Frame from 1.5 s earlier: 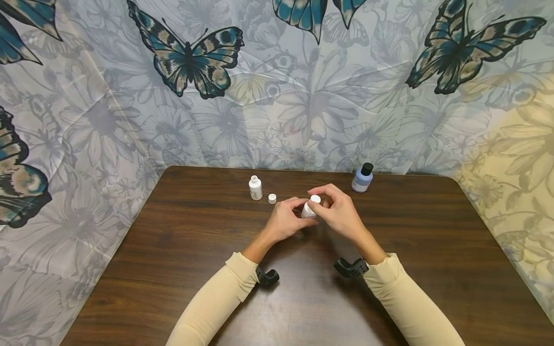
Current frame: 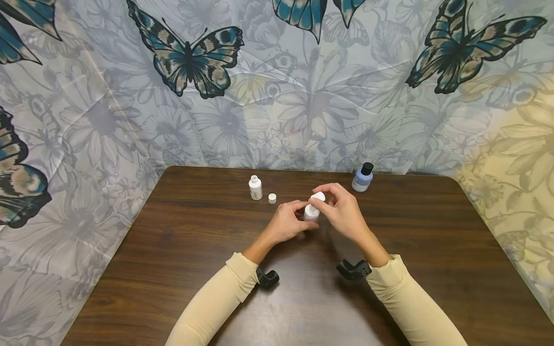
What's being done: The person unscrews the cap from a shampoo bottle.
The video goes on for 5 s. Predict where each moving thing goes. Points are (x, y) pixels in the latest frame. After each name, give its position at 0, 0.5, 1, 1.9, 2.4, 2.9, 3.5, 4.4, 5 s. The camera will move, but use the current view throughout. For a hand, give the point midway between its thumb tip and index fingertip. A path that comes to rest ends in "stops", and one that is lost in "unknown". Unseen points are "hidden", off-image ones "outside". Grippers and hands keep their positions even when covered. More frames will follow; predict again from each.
small white bottle: (312, 212) (306, 208) (303, 202) (302, 189) (302, 182) stops
small white bottle cap: (318, 198) (328, 197) (326, 200) (319, 198) (317, 189) (317, 185) (317, 188) hidden hidden
left hand: (325, 216) (318, 208) (314, 203) (312, 190) (312, 184) (311, 182) (310, 182) (323, 165) (349, 170)
right hand: (321, 197) (334, 196) (331, 197) (326, 200) (324, 192) (324, 188) (325, 189) (343, 200) (375, 196)

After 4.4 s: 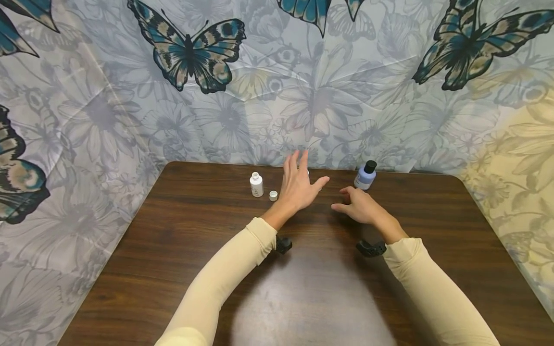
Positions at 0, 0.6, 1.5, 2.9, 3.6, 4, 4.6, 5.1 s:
blue shampoo bottle: (364, 179) (364, 179) (364, 179) (364, 177) (364, 178) (363, 178) (356, 183) (347, 187)
black bottle cap: (370, 166) (370, 166) (370, 166) (371, 166) (370, 166) (368, 168) (362, 172) (352, 174)
left hand: (325, 163) (352, 169) (373, 168) (375, 174) (374, 176) (376, 178) (372, 185) (364, 187)
right hand: (345, 198) (378, 195) (391, 177) (380, 165) (378, 166) (377, 166) (370, 171) (358, 175)

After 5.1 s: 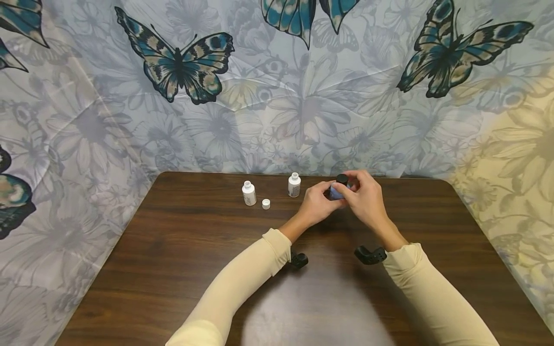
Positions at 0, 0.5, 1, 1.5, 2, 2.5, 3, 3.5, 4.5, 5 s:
blue shampoo bottle: (337, 192) (327, 196) (321, 204) (318, 205) (317, 210) (313, 208) stops
black bottle cap: (342, 180) (332, 184) (325, 193) (321, 194) (320, 199) (317, 197) stops
left hand: (354, 192) (345, 197) (338, 209) (334, 211) (332, 217) stops
right hand: (348, 180) (336, 184) (329, 194) (326, 195) (323, 200) (324, 199) (322, 198) stops

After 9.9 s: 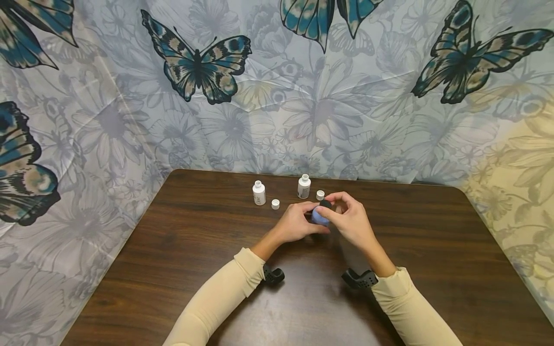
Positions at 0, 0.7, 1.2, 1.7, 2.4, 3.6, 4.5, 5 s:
blue shampoo bottle: (320, 217) (320, 217) (320, 217) (320, 217) (321, 219) (322, 216) (325, 209) (339, 203)
black bottle cap: (325, 205) (325, 205) (326, 205) (325, 205) (327, 206) (344, 203) (359, 208) (363, 206)
left hand: (337, 221) (338, 221) (338, 221) (338, 221) (339, 224) (336, 219) (338, 212) (351, 205)
right hand: (330, 205) (329, 205) (328, 203) (329, 204) (330, 207) (350, 201) (367, 208) (369, 206)

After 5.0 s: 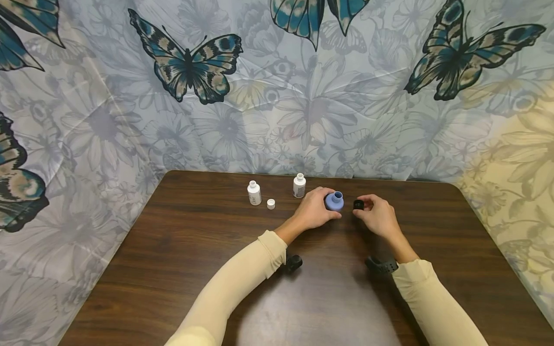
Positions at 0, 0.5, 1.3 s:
blue shampoo bottle: (334, 202) (345, 194) (349, 189)
black bottle cap: (358, 205) (364, 198) (369, 195)
left hand: (346, 204) (358, 195) (361, 189)
right hand: (364, 205) (371, 199) (375, 195)

